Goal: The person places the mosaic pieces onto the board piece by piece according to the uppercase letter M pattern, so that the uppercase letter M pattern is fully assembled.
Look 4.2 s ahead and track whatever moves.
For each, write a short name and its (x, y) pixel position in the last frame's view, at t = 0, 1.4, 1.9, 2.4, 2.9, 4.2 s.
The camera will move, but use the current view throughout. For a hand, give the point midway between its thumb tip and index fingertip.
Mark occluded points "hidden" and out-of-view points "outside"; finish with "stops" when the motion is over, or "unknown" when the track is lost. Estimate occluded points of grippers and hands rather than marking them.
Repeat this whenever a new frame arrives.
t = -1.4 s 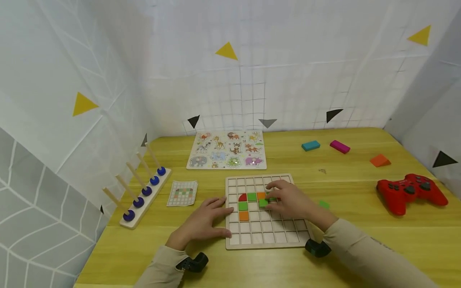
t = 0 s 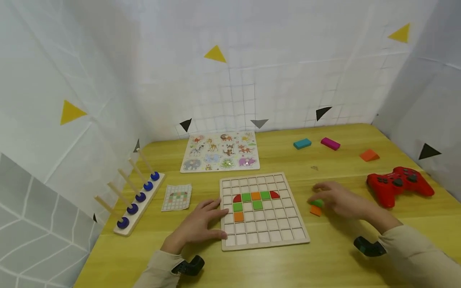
green square mosaic tile: (318, 203) (280, 201) stops
right hand: (322, 202) (286, 203) (283, 203) (282, 202) (284, 203) (320, 213)

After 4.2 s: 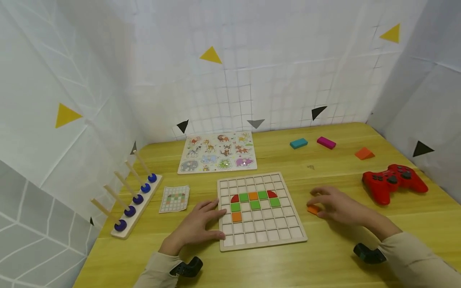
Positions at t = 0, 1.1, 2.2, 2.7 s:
orange square mosaic tile: (313, 210) (296, 205) (278, 211) (277, 211)
right hand: (317, 211) (301, 208) (284, 212) (284, 212)

